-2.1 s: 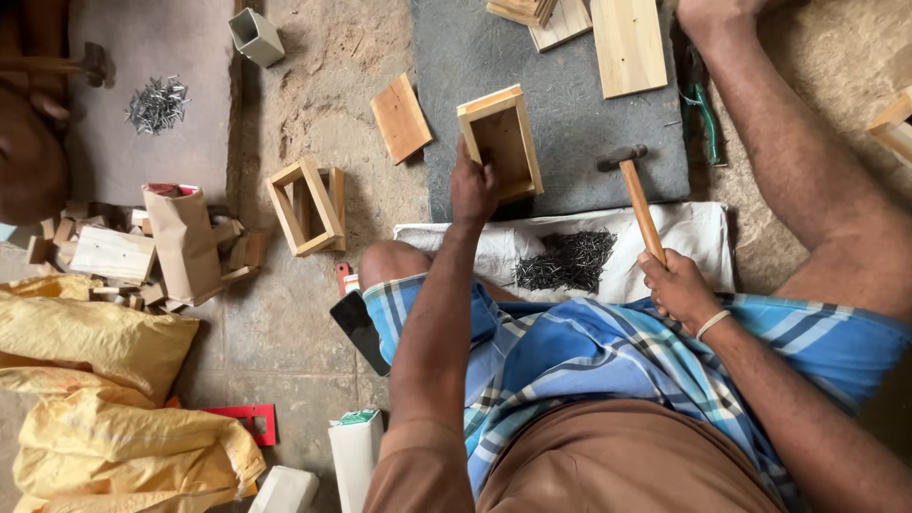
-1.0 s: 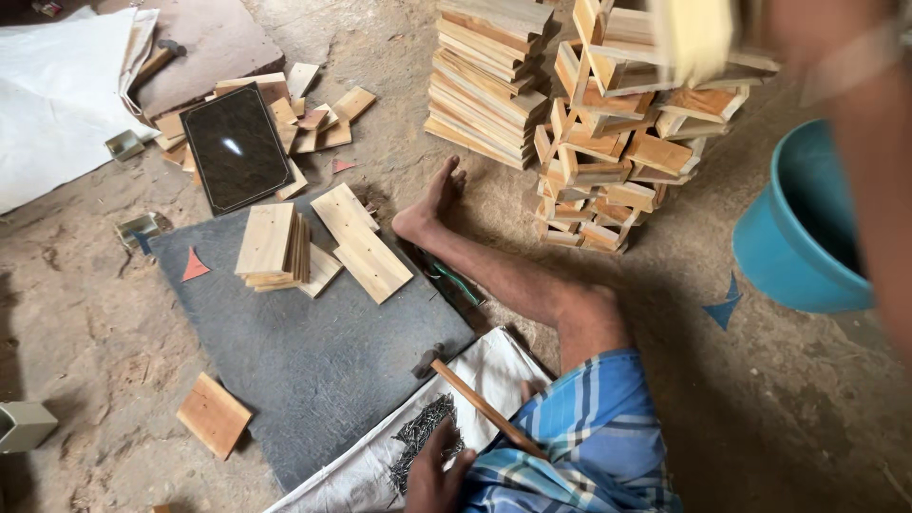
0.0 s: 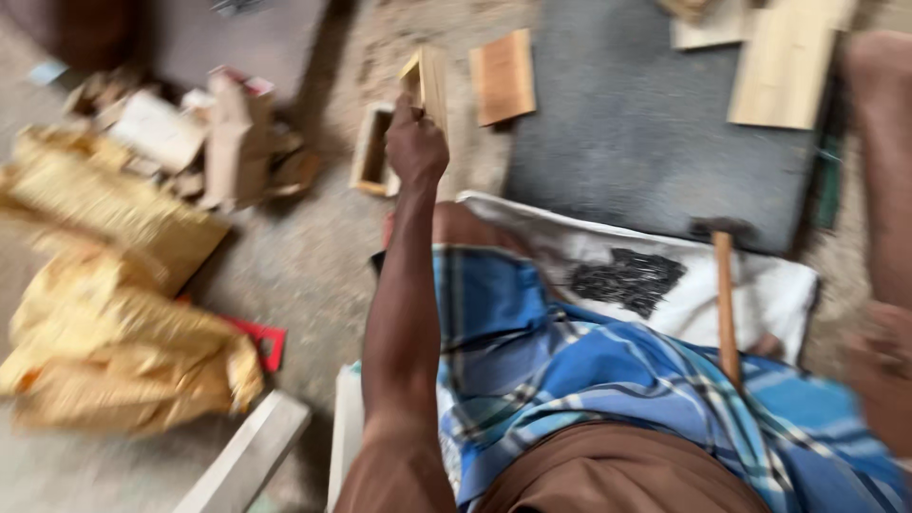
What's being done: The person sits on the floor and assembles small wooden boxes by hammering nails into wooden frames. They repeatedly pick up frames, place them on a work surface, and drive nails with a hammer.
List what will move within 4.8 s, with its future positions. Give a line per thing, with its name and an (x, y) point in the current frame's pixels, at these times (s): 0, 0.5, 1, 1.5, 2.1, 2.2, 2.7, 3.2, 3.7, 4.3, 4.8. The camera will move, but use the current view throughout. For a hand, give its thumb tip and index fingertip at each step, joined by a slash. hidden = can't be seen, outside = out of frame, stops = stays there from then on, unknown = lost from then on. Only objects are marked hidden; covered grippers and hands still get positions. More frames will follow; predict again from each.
hammer with wooden handle: (725, 296) (720, 292) (737, 292) (739, 294) (702, 172) (720, 178) (805, 280) stops
rectangular wooden frame: (425, 86) (622, 175) (658, 144) (588, 164) (584, 170) (585, 167) (614, 173) (618, 169) (612, 177) (604, 189) (593, 173)
pale striped wooden board: (781, 68) (781, 68) (781, 68) (781, 68) (781, 68) (781, 68) (781, 68) (744, 84) (675, 105) (614, 161) (602, 158)
left hand: (431, 119)/(414, 100) (596, 176)/(580, 156) (606, 181)/(601, 148) (572, 206)/(591, 181) (629, 212)/(601, 132) (629, 210)/(601, 132) (646, 240)/(641, 165) (623, 206)/(612, 170) (578, 157)/(596, 155) (578, 205)/(572, 166) (566, 199)/(558, 172)

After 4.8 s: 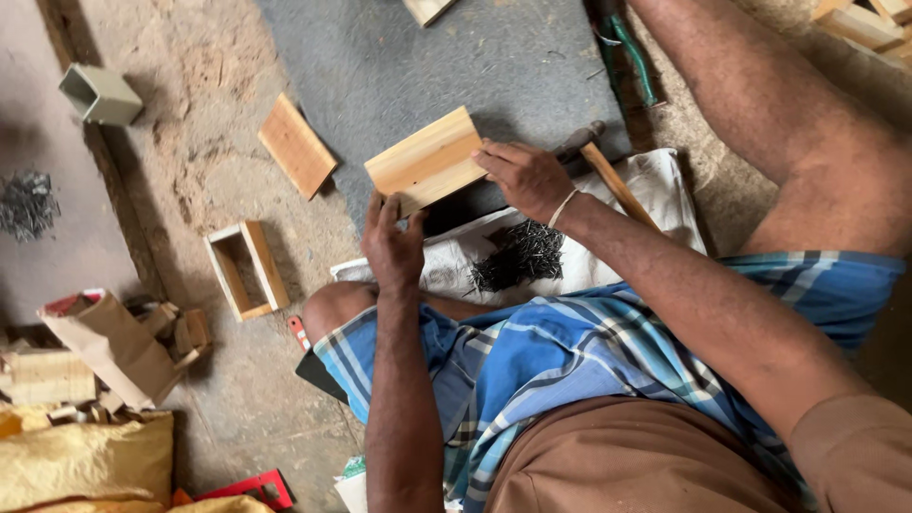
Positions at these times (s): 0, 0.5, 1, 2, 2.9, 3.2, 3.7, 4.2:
hammer with wooden handle: (620, 188) (620, 188) (625, 214) (604, 202) (567, 131) (542, 159) (556, 158) (604, 179)
rectangular wooden frame: (430, 175) (428, 175) (439, 169) (434, 172) (436, 175) (433, 177) (435, 176) (419, 193)
pale striped wooden board: (426, 160) (424, 158) (430, 150) (427, 155) (429, 162) (427, 164) (430, 163) (413, 180)
left hand: (423, 213)/(398, 196) (419, 211)/(397, 194) (541, 253)/(544, 238) (443, 154)/(450, 151) (497, 129)/(452, 85) (514, 143)/(430, 80) (507, 145)/(439, 77) (475, 202)/(442, 193)
right hand: (493, 172)/(477, 155) (487, 165)/(474, 148) (618, 236)/(629, 195) (590, 223)/(594, 222) (609, 191)/(622, 172) (591, 185)/(605, 173) (598, 209)/(617, 202) (607, 218)/(614, 232)

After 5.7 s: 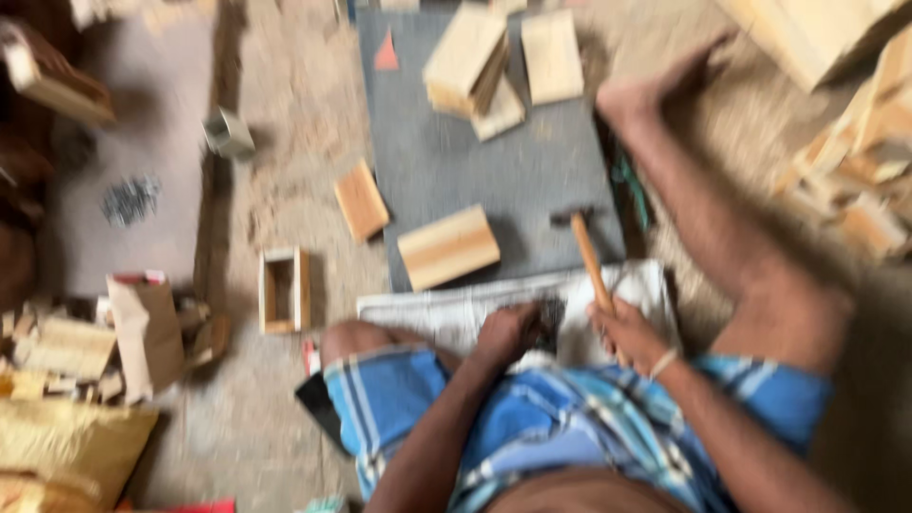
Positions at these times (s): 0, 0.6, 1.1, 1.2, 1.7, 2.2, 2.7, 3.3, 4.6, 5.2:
hammer with wooden handle: (593, 271) (578, 269) (557, 238) (623, 224) (533, 254) (536, 256) (596, 274) (592, 222) (595, 277) (549, 277)
rectangular wooden frame: (450, 258) (448, 261) (449, 262) (449, 261) (450, 259) (451, 258) (462, 222) (466, 234) (468, 249) (465, 250)
pale striped wooden board: (447, 247) (447, 251) (447, 251) (447, 251) (448, 250) (448, 247) (467, 228) (471, 240) (466, 237) (463, 240)
left hand: (538, 323)/(538, 306) (490, 225)/(483, 205) (490, 224)/(479, 198) (474, 223)/(467, 189) (466, 226)/(447, 183) (485, 291)/(449, 228) (450, 220)/(435, 205) (463, 245)/(436, 212) (453, 259)/(457, 246) (495, 252)/(482, 235)
right hand: (589, 309)/(590, 312) (588, 305)/(595, 319) (585, 290)/(594, 280) (601, 287)/(604, 282) (566, 290)/(575, 277) (565, 291)/(583, 287) (602, 313)/(607, 334) (606, 287)/(614, 295) (599, 309)/(593, 318) (580, 317)/(596, 311)

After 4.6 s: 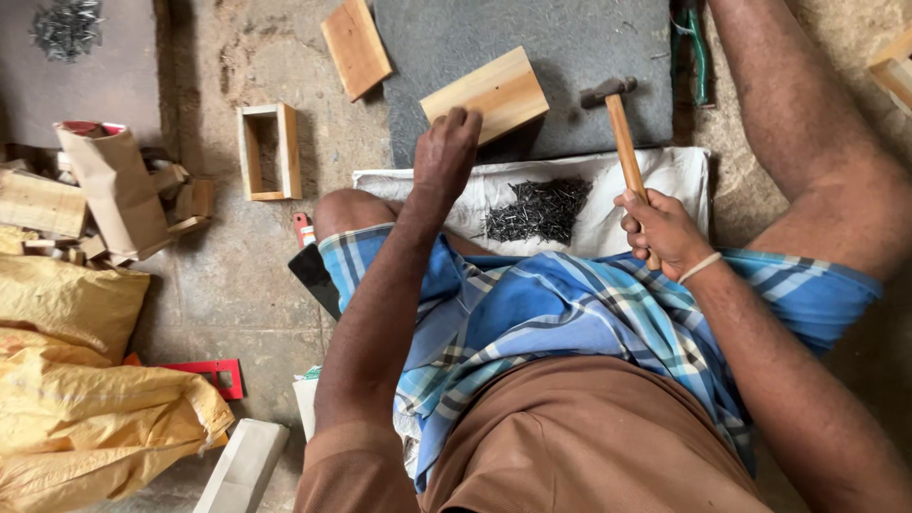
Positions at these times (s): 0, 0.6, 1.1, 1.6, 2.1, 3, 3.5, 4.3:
hammer with wooden handle: (628, 160) (577, 154) (580, 150) (600, 124) (648, 137) (603, 146) (609, 130) (590, 117)
rectangular wooden frame: (486, 115) (482, 117) (486, 113) (494, 112) (468, 90) (487, 94) (485, 96) (491, 89)
pale striped wooden board: (484, 100) (481, 104) (485, 101) (492, 101) (464, 75) (484, 80) stops
left hand: (467, 128)/(473, 112) (516, 122)/(504, 99) (505, 154)/(480, 73) (506, 153)/(481, 74) (527, 113)/(454, 88) (546, 198)/(547, 190) (514, 97)/(508, 69) (507, 120)/(478, 51)
right hand: (626, 196)/(616, 207) (606, 203)/(624, 198) (624, 189)/(639, 186) (616, 191)/(637, 184) (642, 199)/(653, 209) (610, 188)/(604, 203) (614, 187)/(624, 196) (617, 180)/(635, 174)

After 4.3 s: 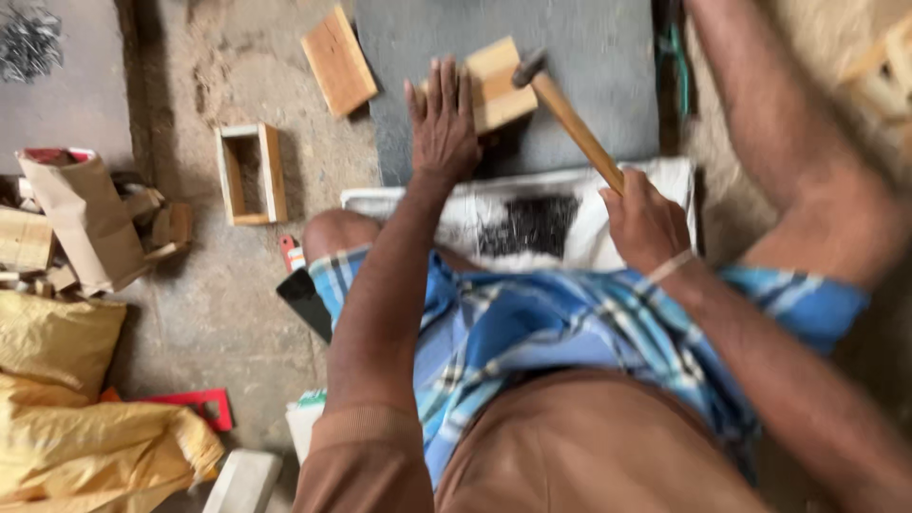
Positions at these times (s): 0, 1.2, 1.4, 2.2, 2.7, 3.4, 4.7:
hammer with wooden handle: (579, 133) (621, 187) (626, 201) (633, 251) (633, 251) (633, 251) (586, 136)
rectangular wooden frame: (476, 103) (490, 105) (496, 106) hidden hidden hidden hidden
rectangular wooden frame: (251, 174) (251, 174) (251, 174) (241, 161) (475, 134) (475, 103) (470, 133)
pale striped wooden board: (475, 91) (496, 112) (501, 113) hidden hidden hidden hidden
left hand: (493, 133)/(462, 66) (475, 119)/(437, 80) (495, 123)/(472, 85) (252, 161)/(242, 160) (453, 172)/(456, 147) (424, 151)/(404, 117) (519, 173)/(478, 98)
right hand: (607, 193)/(623, 186) (618, 233)/(620, 247) (631, 256)/(634, 229) outside (745, 78)/(782, 31) (548, 123)/(539, 100) (580, 180)/(583, 188)

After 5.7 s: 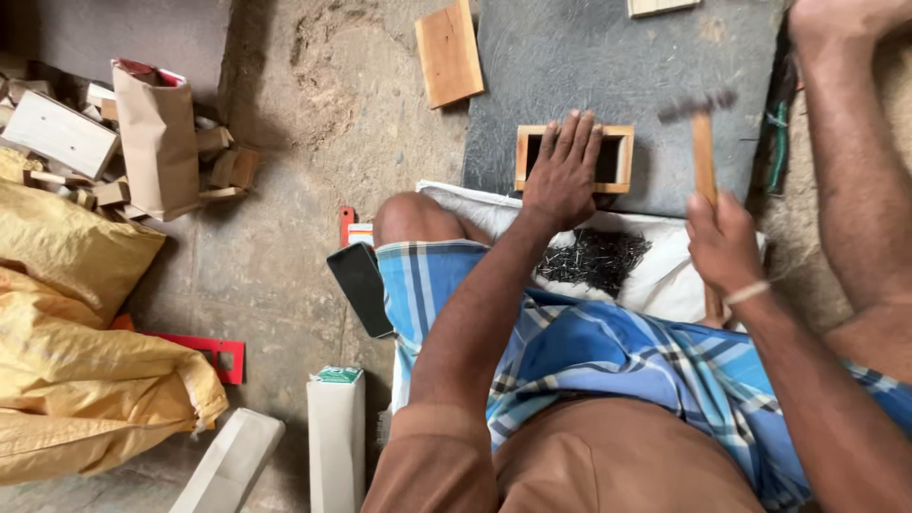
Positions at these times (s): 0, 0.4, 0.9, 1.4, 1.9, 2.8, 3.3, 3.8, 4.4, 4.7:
hammer with wooden handle: (705, 174) (708, 245) (724, 244) (766, 130) (711, 133) (737, 224) stops
rectangular wooden frame: (574, 158) (555, 127) (594, 142) (533, 150) (535, 151) (556, 130) (560, 155) (569, 147) (566, 167) (553, 159)
wooden board with orange grain: outside outside outside outside outside outside outside (717, 28) (570, 146) (560, 143)
left hand: (594, 184)/(594, 124) (600, 128)/(536, 99) (585, 211)/(637, 114) (571, 197)/(551, 112) (571, 196)/(554, 111) (489, 151)/(480, 133) (525, 165)/(493, 139) (544, 144)/(519, 111) (539, 196)/(526, 150) (515, 185)/(520, 150)
right hand: (688, 197)/(691, 213) (689, 273)/(673, 273) (693, 274)/(676, 275) (705, 198)/(699, 200) (664, 166)/(684, 150) (618, 134)/(627, 116) (703, 2)/outside (789, 52)/(727, 48) (613, 189)/(621, 157) (612, 182)/(604, 164)

